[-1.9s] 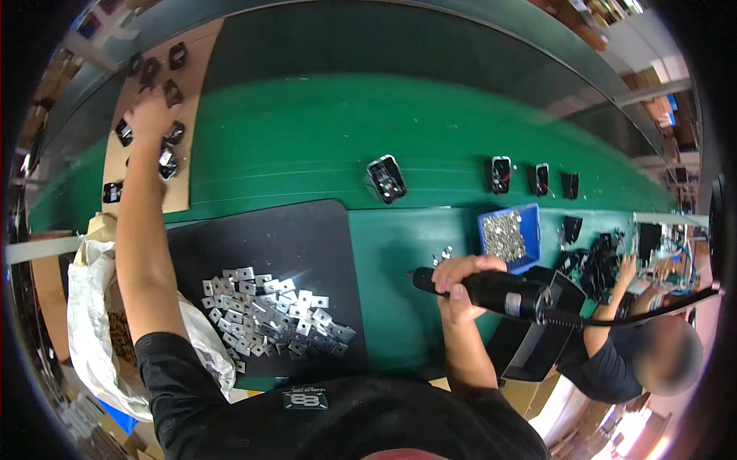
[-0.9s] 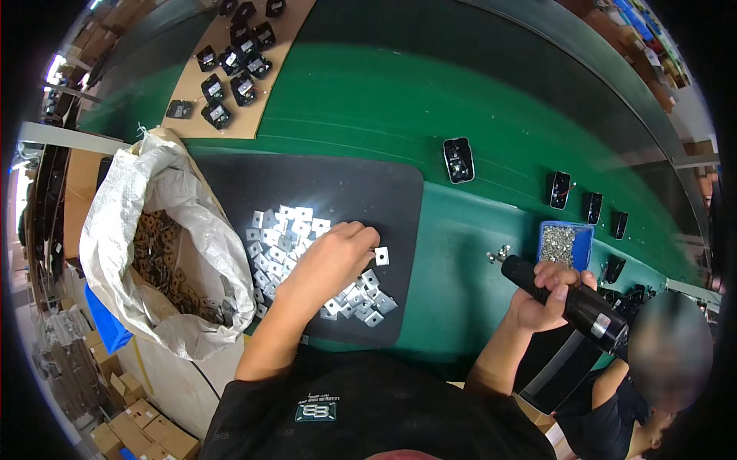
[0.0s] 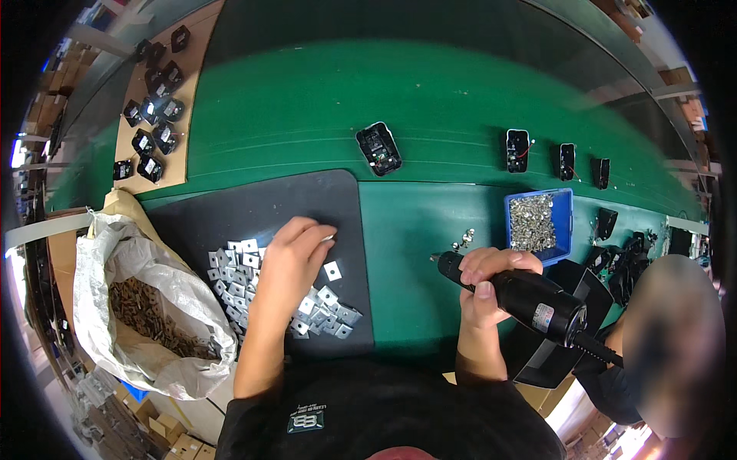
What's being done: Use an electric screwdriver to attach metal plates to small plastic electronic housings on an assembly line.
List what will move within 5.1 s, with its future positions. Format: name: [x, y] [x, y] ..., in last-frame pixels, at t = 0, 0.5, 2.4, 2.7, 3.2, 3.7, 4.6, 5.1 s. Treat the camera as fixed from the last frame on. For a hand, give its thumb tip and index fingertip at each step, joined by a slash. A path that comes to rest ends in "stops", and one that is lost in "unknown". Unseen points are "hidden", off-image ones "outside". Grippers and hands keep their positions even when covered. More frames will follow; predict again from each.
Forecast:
black electric screwdriver: [515, 294] [517, 294] [515, 330] [507, 330] [502, 325] [496, 313] [480, 292] [475, 295]
black plastic housing: [379, 148] [379, 148] [379, 148] [379, 148] [379, 148] [379, 148] [379, 148] [386, 261]
square metal plate: [328, 238] [364, 145] hidden hidden hidden hidden [393, 254] [393, 254]
left hand: [330, 244]/[328, 231] [361, 152]/[350, 144] [399, 302]/[396, 279] [393, 297]/[394, 282] [383, 294]/[398, 274] [381, 292]/[396, 272] [367, 289]/[386, 224] [386, 283]/[401, 232]
right hand: [478, 284]/[519, 256] [477, 286]/[517, 260] [528, 365]/[570, 306] [533, 369]/[573, 304] [532, 365]/[571, 298] [516, 353]/[552, 287] [481, 325]/[535, 250] [465, 314]/[512, 269]

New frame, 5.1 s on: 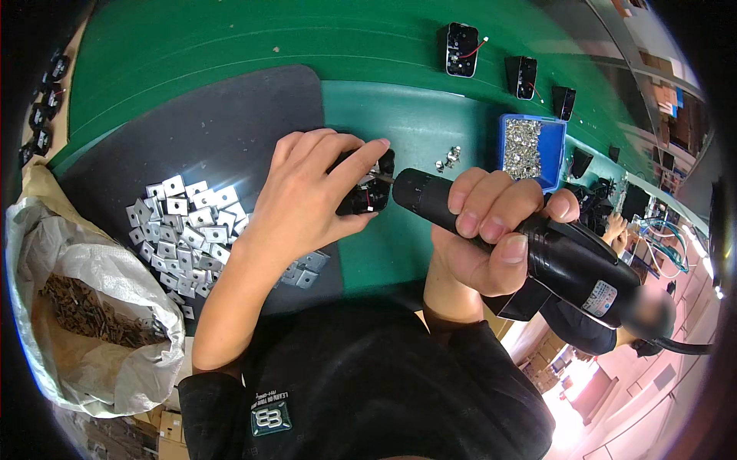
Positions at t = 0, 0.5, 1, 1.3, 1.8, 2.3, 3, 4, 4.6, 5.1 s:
black electric screwdriver: [524, 236] [519, 230] [518, 228] [515, 238] [549, 227] [503, 216] [500, 190] [505, 138] [497, 132] [493, 149]
black plastic housing: [368, 184] [367, 182] [368, 183] [365, 182] [323, 130] hidden hidden hidden hidden hidden
left hand: [358, 212]/[382, 145] [362, 211]/[382, 145] [365, 211]/[383, 146] [365, 208]/[386, 143] [346, 155]/[338, 87] unknown
right hand: [517, 262]/[567, 206] [507, 251]/[550, 208] [521, 260]/[577, 190] [484, 250]/[533, 219] [568, 235]/[595, 193] [480, 205]/[526, 177] [503, 176]/[514, 172] [474, 127]/[506, 93] [482, 110]/[512, 89] [470, 127]/[506, 107]

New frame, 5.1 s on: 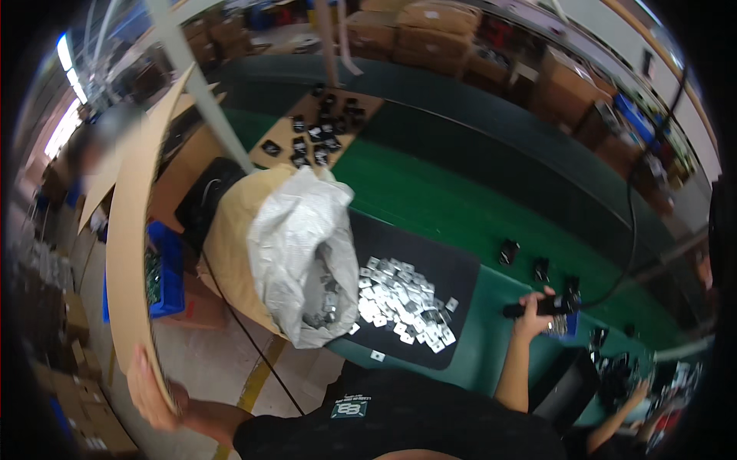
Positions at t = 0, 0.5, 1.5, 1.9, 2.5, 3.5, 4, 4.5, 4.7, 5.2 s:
black electric screwdriver: [539, 307] [541, 320] [542, 333] [543, 334] [544, 332] [542, 335] [544, 334] [536, 323] [540, 322] [565, 338]
black plastic housing: [508, 252] [508, 252] [508, 252] [508, 252] [508, 252] [508, 252] [501, 245] [460, 275] stops
brown cardboard sheet: [132, 230] [430, 219] [449, 181] [450, 180] [463, 182] [456, 185] [462, 208] stops
left hand: [154, 381]/[141, 360] [353, 323]/[361, 315] [458, 246]/[455, 219] [459, 246]/[458, 221] [460, 247]/[462, 227] [412, 189]/[396, 169] [489, 260]/[503, 229] [449, 294]/[464, 258] [451, 296]/[468, 260] [433, 309]/[435, 301]
right hand: [531, 296]/[546, 288] [524, 308]/[541, 302] [533, 320]/[551, 317] [534, 320]/[551, 317] [536, 320]/[552, 318] [534, 323]/[549, 320] [533, 321]/[551, 318] [527, 315]/[544, 306] [530, 315]/[548, 305] [563, 326]/[580, 324]

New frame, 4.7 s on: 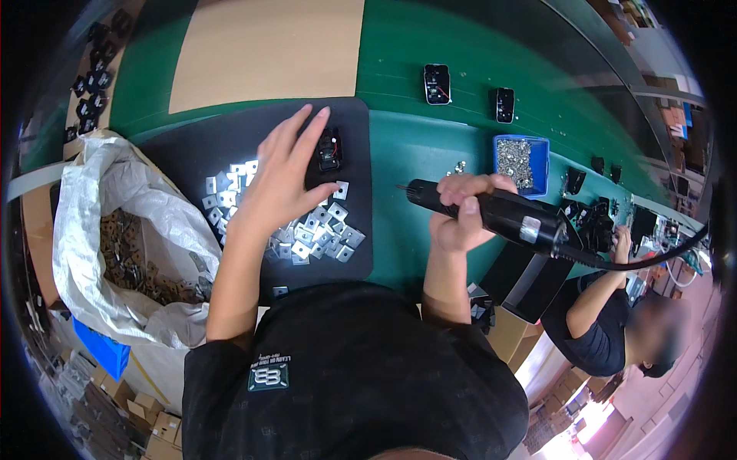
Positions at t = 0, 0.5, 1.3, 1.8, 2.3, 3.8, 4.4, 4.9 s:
black electric screwdriver: [489, 212] [535, 223] [519, 226] [499, 226] [510, 241] [492, 245] [474, 210] [450, 161]
black plastic housing: [329, 149] [329, 149] [329, 149] [329, 149] [329, 149] [329, 149] [340, 153] [345, 156]
square metal plate: hidden [316, 199] [325, 145] [329, 148] [338, 146] stops
left hand: [327, 179]/[327, 118] [310, 205]/[306, 194] [316, 155]/[311, 148] [325, 153]/[324, 133] [327, 195]/[332, 173] [372, 235]/[369, 219] [345, 179]/[344, 127] [352, 176]/[353, 126]
right hand: [469, 201]/[501, 175] [530, 204]/[557, 197] [516, 216]/[544, 198] [494, 225]/[523, 195] [526, 261]/[548, 210] [502, 262]/[522, 207] [469, 212]/[501, 166] [411, 141]/[448, 113]

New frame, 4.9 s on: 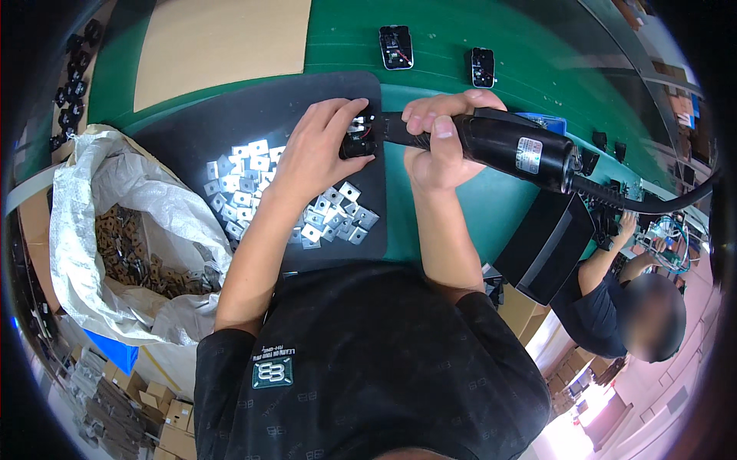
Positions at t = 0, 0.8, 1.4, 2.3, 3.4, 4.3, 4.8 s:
black electric screwdriver: [478, 141] [469, 127] [460, 120] [469, 120] [460, 125] [521, 181] [510, 193]
black plastic housing: [358, 133] [359, 134] [361, 135] [362, 132] [364, 133] [268, 13] [221, 25]
left hand: [364, 154]/[366, 102] [364, 152]/[370, 100] [365, 153]/[367, 101] [366, 152]/[367, 101] [366, 154]/[371, 101] [276, 30]/outside [211, 21]/[180, 3]
right hand: [435, 118]/[474, 90] [430, 119]/[468, 63] [535, 170]/[473, 72] [551, 178]/[481, 71] [540, 198]/[454, 89] [560, 232]/[533, 136] [527, 233]/[512, 155]

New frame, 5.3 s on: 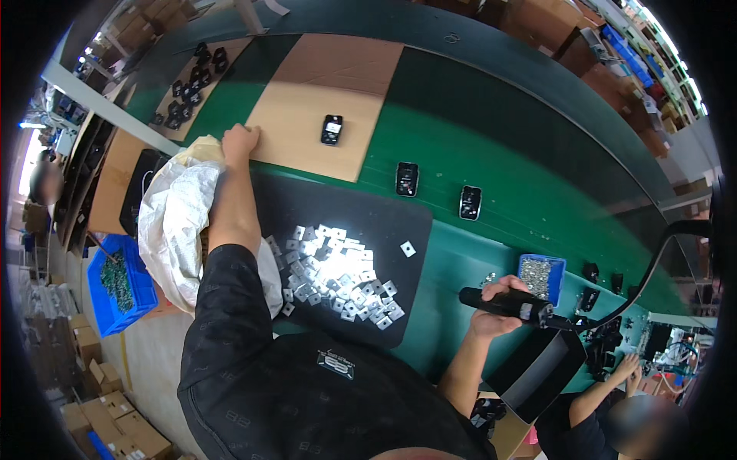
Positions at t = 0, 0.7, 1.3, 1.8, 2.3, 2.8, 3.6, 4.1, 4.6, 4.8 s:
black electric screwdriver: [507, 304] [510, 297] [512, 302] [507, 305] [509, 302] [511, 300] [511, 297] [513, 299] [512, 310] [534, 322]
black plastic housing: [407, 178] [407, 178] [407, 178] [407, 178] [407, 178] [397, 172] [400, 254] stops
brown cardboard sheet: [325, 103] [317, 110] [349, 132] stops
square metal plate: [408, 248] [408, 248] [408, 248] [408, 249] [393, 254] [385, 166] [401, 252] stops
left hand: [256, 127]/[240, 131] [238, 143]/[228, 145] [367, 216]/[360, 213] [409, 262]/[409, 240] [396, 264]/[392, 251] [383, 167]/[377, 162] [400, 253]/[406, 229] [341, 251]/[344, 236] [356, 278]/[355, 267] [350, 332]/[351, 312]
right hand: [518, 328]/[516, 279] [527, 318]/[519, 272] [518, 323]/[521, 277] [503, 321]/[518, 278] [512, 321]/[522, 277] [514, 317]/[521, 274] [509, 312]/[522, 268] [500, 303]/[519, 273] [501, 307]/[525, 279] [528, 312]/[555, 297]

